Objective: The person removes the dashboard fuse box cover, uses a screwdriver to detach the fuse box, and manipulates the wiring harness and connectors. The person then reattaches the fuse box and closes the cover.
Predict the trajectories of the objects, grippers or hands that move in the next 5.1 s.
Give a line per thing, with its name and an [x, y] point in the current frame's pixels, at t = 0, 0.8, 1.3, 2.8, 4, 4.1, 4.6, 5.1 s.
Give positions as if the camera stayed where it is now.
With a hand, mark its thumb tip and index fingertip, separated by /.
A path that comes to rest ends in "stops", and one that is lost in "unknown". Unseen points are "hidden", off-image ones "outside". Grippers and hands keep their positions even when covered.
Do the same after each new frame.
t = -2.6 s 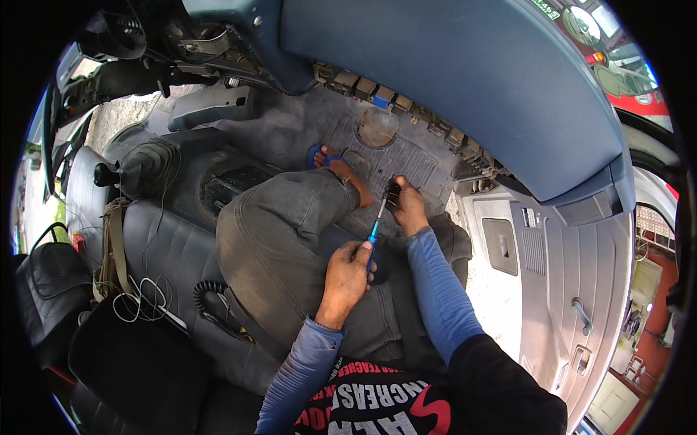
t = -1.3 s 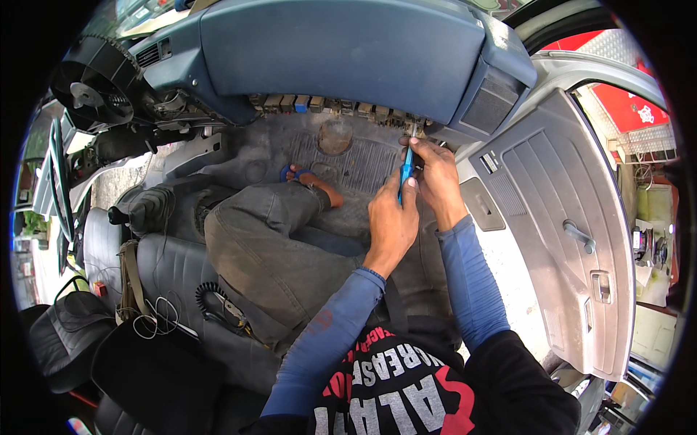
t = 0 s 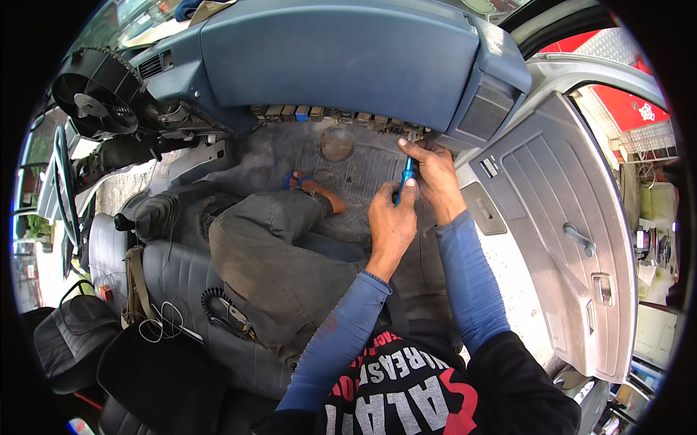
blue-handled screwdriver: [407, 174] [413, 191] [420, 184] [348, 225] [365, 197] stops
long gray fuse box: [338, 116] [338, 116] [338, 116] [338, 116] [335, 116] [331, 118] [344, 111] [359, 103]
left hand: [407, 180]/[412, 192] [402, 179]/[413, 187] [394, 172]/[413, 189] [340, 224]/[341, 232] [300, 105]/[308, 102] [295, 106]/[304, 103] [309, 97]/[307, 106] [306, 98]/[313, 93]
right hand: [404, 139]/[404, 144] [422, 127]/[412, 129] [430, 125]/[417, 128] [362, 197]/[361, 201] [404, 180]/[403, 181] [419, 167]/[415, 166] [440, 139]/[430, 143] [426, 134]/[424, 138]

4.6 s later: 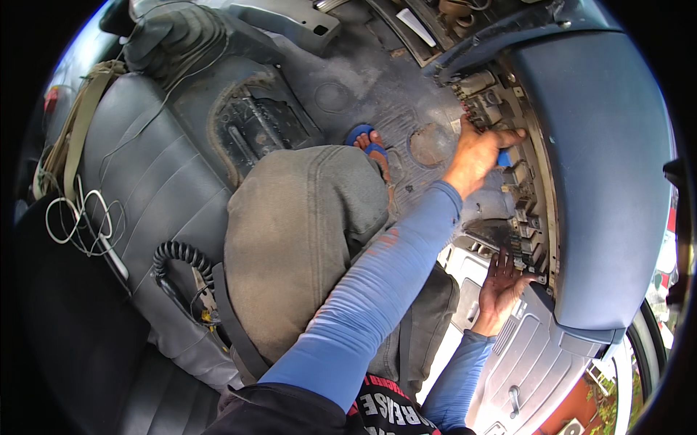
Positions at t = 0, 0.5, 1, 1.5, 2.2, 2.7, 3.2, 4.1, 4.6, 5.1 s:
long gray fuse box: [514, 174] [519, 173] [504, 179] [491, 164] [492, 159] [456, 184] [476, 199] [517, 227] [515, 225] [526, 227]
left hand: [522, 136]/[487, 116] [504, 117]/[509, 118] [490, 116]/[496, 115] [485, 129]/[486, 120] [495, 171]/[480, 140] [453, 172]/[442, 154] [472, 163]/[451, 147] [507, 135]/[467, 127] [529, 161]/[488, 155] [522, 138]/[470, 140]
right hand: [533, 280]/[519, 264] [528, 261]/[514, 247] [508, 244]/[497, 229] [503, 230]/[496, 225] [501, 223]/[495, 221] [502, 256]/[494, 249] [510, 270]/[502, 266] [505, 268]/[505, 259] [512, 266]/[511, 254] [520, 270]/[518, 259]

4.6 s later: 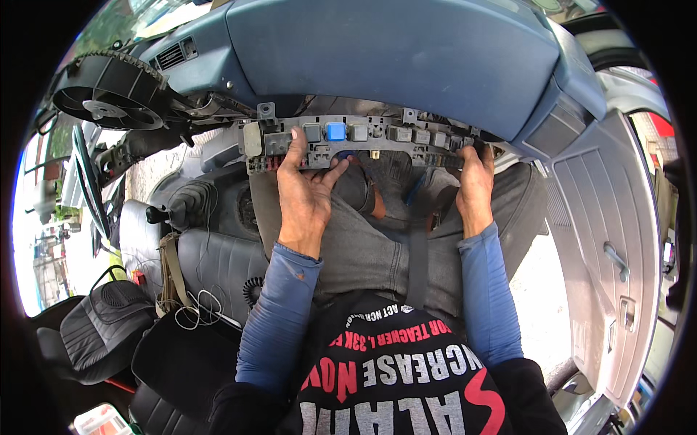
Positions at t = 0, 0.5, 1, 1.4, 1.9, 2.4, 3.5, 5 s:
long gray fuse box: [365, 139] [363, 135] [361, 140] [365, 139] [375, 138] [387, 146] [386, 149] [386, 153]
left hand: [295, 130]/[316, 133] [284, 128]/[310, 136] [290, 136]/[311, 150] [296, 137]/[310, 156] [363, 163]/[363, 118] [378, 156]/[382, 134] [381, 168]/[381, 147] [382, 165]/[383, 154]
right hand: [465, 148]/[471, 139] [459, 145]/[464, 139] [460, 154]/[475, 146] [423, 148]/[425, 139] [423, 145]/[429, 141] [435, 157]/[443, 137] [429, 162]/[433, 139] [431, 161]/[434, 155]

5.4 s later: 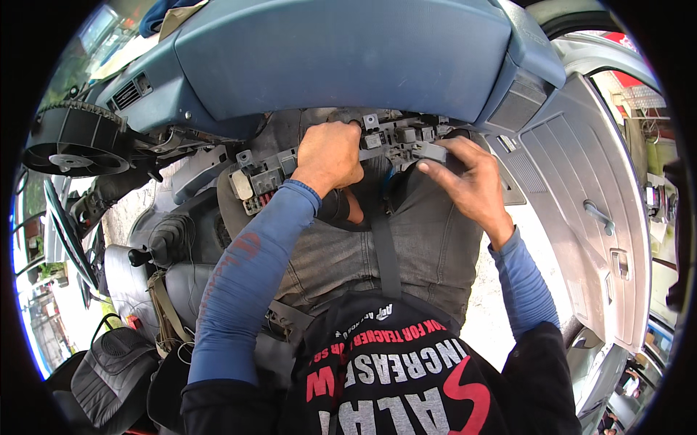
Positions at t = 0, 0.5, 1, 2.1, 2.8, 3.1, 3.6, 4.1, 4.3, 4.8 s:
long gray fuse box: [354, 149] [347, 144] [322, 144] [320, 150] [322, 149] [327, 152] [325, 152] [324, 151] [318, 152] [325, 144]
small gray relay: [431, 152] [427, 153] [429, 135] [431, 134] stops
left hand: [343, 160]/[344, 146] [332, 156]/[338, 137] [313, 156]/[319, 132] [94, 214]/[91, 208] [88, 219]/[89, 213] [92, 219]/[93, 213] [81, 220]/[89, 210] [80, 218]/[84, 213] [84, 217]/[88, 210] [315, 184]/[302, 135]
right hand: [426, 163]/[436, 142] [432, 165]/[421, 143] [433, 133]/[423, 131] [438, 133]/[425, 131] [438, 132]/[425, 129] [443, 133]/[429, 126] stops

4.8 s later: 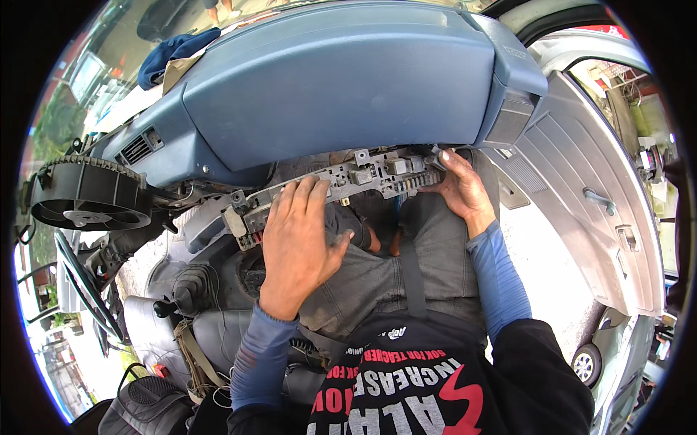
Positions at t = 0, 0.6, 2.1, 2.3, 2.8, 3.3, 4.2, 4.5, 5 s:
long gray fuse box: [338, 185] [349, 186] [361, 187] [358, 187] [359, 184] [362, 178] [353, 191] stops
small gray relay: [436, 159] [436, 176] [404, 175] [404, 175] [396, 173] [392, 171] hidden hidden hidden
left hand: [335, 225]/[317, 180] [347, 206]/[344, 170] [356, 209]/[346, 174] [352, 209]/[346, 169] [367, 212]/[346, 180] [385, 201]/[354, 186] [388, 198]/[360, 190] stops
right hand: [446, 153]/[430, 148] [433, 184]/[434, 168] [411, 187]/[405, 161] [412, 186]/[406, 162] [405, 185]/[398, 168] [402, 184]/[396, 170] [404, 193]/[395, 176] stops

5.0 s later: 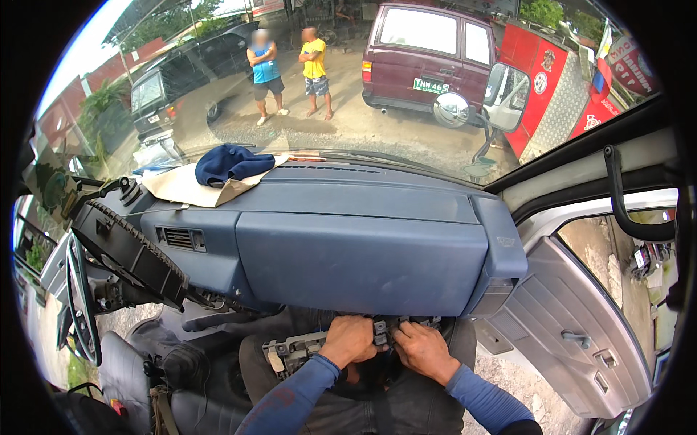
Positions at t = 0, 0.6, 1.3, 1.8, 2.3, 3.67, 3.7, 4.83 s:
left hand: [386, 346]/[362, 337] [386, 346]/[364, 336] [385, 345]/[362, 334] [383, 345]/[361, 332] [383, 346]/[361, 336] outside outside outside
right hand: [400, 346]/[397, 335] [400, 347]/[396, 335] [404, 343]/[400, 328] [400, 343]/[397, 332] [399, 347]/[395, 335] [377, 372]/[358, 343] [372, 394]/[348, 366] outside

